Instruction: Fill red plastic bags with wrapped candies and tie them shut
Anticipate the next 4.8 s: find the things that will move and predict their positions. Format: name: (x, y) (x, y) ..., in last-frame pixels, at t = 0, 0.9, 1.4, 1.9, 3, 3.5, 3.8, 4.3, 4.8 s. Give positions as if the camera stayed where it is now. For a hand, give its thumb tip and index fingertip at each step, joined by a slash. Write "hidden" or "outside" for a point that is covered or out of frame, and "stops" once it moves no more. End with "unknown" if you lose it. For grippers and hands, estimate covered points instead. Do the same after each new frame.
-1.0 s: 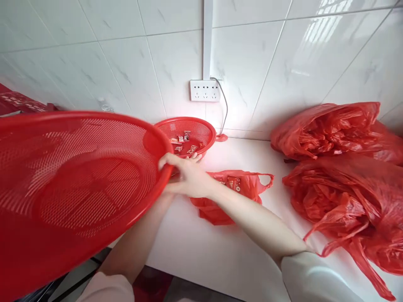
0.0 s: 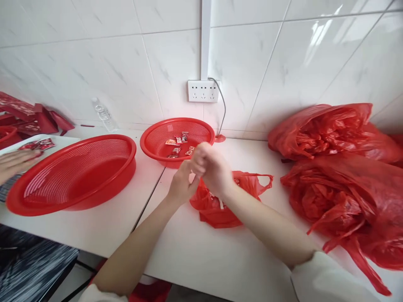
red plastic bag: (227, 200) (227, 200) (227, 200) (231, 196) (247, 168) (242, 172) (246, 176) (246, 171) (248, 168)
right hand: (197, 148)/(199, 159) (285, 141)/(280, 159) (269, 143)/(271, 156) (263, 181)/(257, 170) (265, 153)/(261, 145) (261, 149)/(254, 143) (253, 150)/(247, 139) (277, 125)/(268, 134) (322, 114)/(304, 129)

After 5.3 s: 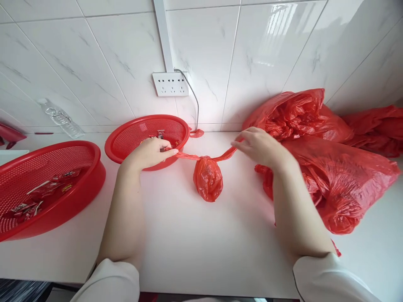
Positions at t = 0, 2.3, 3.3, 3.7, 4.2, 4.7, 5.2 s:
red plastic bag: hidden hidden outside (211, 153) (184, 153) (196, 165) (194, 181)
left hand: (175, 155)/(166, 159) (173, 150)/(170, 151) (185, 151)/(184, 146) (213, 155)/(210, 139) (163, 121)/(167, 126) (171, 138)/(168, 127) (204, 165)/(204, 167)
right hand: (230, 145)/(234, 144) (292, 92)/(296, 76) outside (235, 120)/(234, 114) (214, 159)/(209, 155) (234, 150)/(238, 154) (220, 157)/(219, 163)

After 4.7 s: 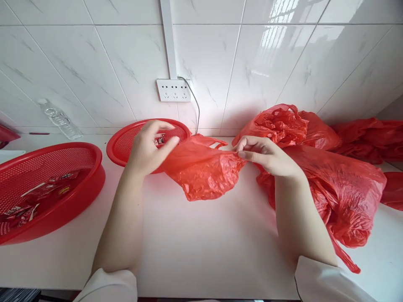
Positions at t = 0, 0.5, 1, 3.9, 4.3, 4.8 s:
red plastic bag: (203, 168) (205, 183) (219, 174) (195, 191) (199, 190) (199, 191)
left hand: (179, 141)/(176, 131) (208, 168)/(208, 170) (222, 183)/(202, 180) (186, 198)/(186, 177) (157, 157)/(169, 174) (163, 168)/(173, 165)
right hand: (239, 154)/(242, 158) (225, 161)/(223, 166) unknown

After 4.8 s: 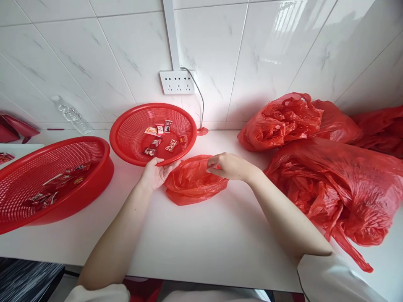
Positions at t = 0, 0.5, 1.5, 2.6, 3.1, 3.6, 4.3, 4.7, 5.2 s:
red plastic colander basket: (153, 135) (173, 120) (173, 101) (168, 105) (182, 108) (180, 114) (179, 118) (173, 124) (156, 117)
white and yellow candy packet: (150, 131) (185, 126) (197, 131) (195, 132) (203, 136) (204, 137) (203, 139) (197, 141) (188, 133)
red and gold wrapped candy: (171, 145) (194, 146) (203, 151) (201, 180) stops
dark red wrapped candy: hidden (198, 129) (206, 141) (200, 144) (204, 151) hidden hidden hidden hidden
red and white wrapped candy: hidden hidden (191, 154) (187, 152) (194, 157) (194, 158) (195, 161) (208, 156) (203, 172)
dark candy with white pattern: hidden hidden (183, 159) (181, 160) (187, 164) (187, 165) (187, 164) (182, 162) (175, 156)
red candy with white lettering: hidden hidden hidden (184, 146) (187, 151) (186, 154) (186, 155) (188, 156) (190, 156)
left hand: (166, 160)/(175, 158) (178, 171)/(182, 172) (180, 172)/(184, 166) (176, 170)/(182, 165) (181, 174)/(186, 168) (180, 174)/(188, 167) (180, 173)/(188, 168) (175, 170)/(186, 166) (171, 166)/(181, 161)
right hand: (210, 169)/(210, 172) (211, 157)/(207, 156) (206, 152)/(205, 153) (209, 158)/(211, 164) (208, 157)/(207, 156) (205, 172)/(199, 156) (211, 172)/(200, 162) (212, 158)/(206, 156) (210, 163)/(204, 167)

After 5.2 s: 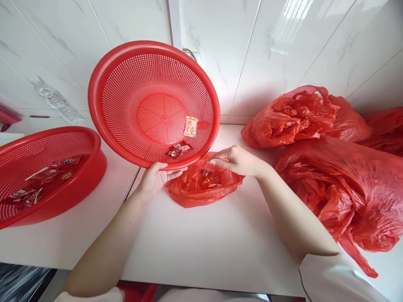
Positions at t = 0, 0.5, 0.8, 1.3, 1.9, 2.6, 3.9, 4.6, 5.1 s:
red plastic colander basket: (154, 106) (195, 106) (179, 108) (147, 93) (187, 87) (143, 84) (180, 96) (136, 74) (205, 88)
white and yellow candy packet: (191, 127) (217, 137) (206, 134) (188, 122) (215, 129) (191, 119) (210, 130) (186, 116) (223, 136)
dark candy with white pattern: (174, 153) (191, 164) (198, 167) (205, 153) (198, 166) (191, 178) hidden hidden hidden
small red square candy: hidden hidden (198, 155) (184, 145) (203, 154) (212, 153) hidden (206, 172) (206, 172)
red candy with white lettering: (192, 153) (195, 154) (187, 152) (173, 144) (192, 150) (178, 142) (205, 161) hidden hidden
left hand: (170, 163)/(181, 158) (186, 177)/(194, 166) (180, 171)/(189, 162) (168, 163)/(177, 160) (185, 176)/(191, 162) (169, 165)/(177, 161) (185, 176)/(193, 167) (169, 166)/(172, 160) (184, 178)/(190, 175)
right hand: (215, 162)/(207, 166) (195, 179)/(187, 160) (199, 171)/(194, 169) (210, 145)/(206, 154) (199, 168)/(194, 148) (213, 156)/(203, 147) (207, 164)/(196, 160) (213, 148)/(204, 146) (208, 163)/(205, 145)

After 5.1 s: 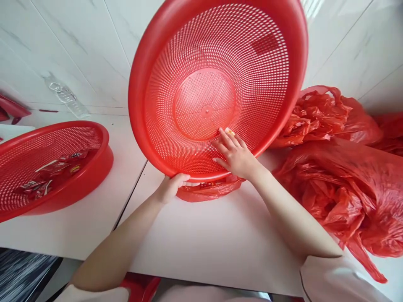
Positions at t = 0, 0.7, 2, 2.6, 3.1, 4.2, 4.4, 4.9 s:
red plastic colander basket: (52, 169) (52, 169) (33, 171) (134, 131) (165, 132) (159, 129) stops
red plastic colander basket: (215, 84) (150, 77) (240, 37) (229, 47) hidden outside stops
red plastic bag: (208, 185) (208, 185) (208, 185) (208, 185) (208, 185) (208, 185) (208, 185) (220, 168)
white and yellow candy packet: (229, 134) (227, 143) (196, 177) (196, 177) (196, 177) (196, 177) (196, 177) hidden
left hand: (191, 174)/(197, 172) (172, 159)/(180, 158) (110, 161)/(100, 157) (146, 154)/(151, 142) (177, 158)/(179, 152) (175, 168)/(181, 166) (181, 174)/(169, 173) (179, 165)/(175, 166)
right hand: (214, 160)/(212, 143) (230, 144)/(229, 145) (262, 122)/(276, 111) (256, 126)/(265, 118) (100, 242)/(110, 203) (170, 183)/(163, 174) (233, 159)/(235, 148) (279, 117)/(275, 113)

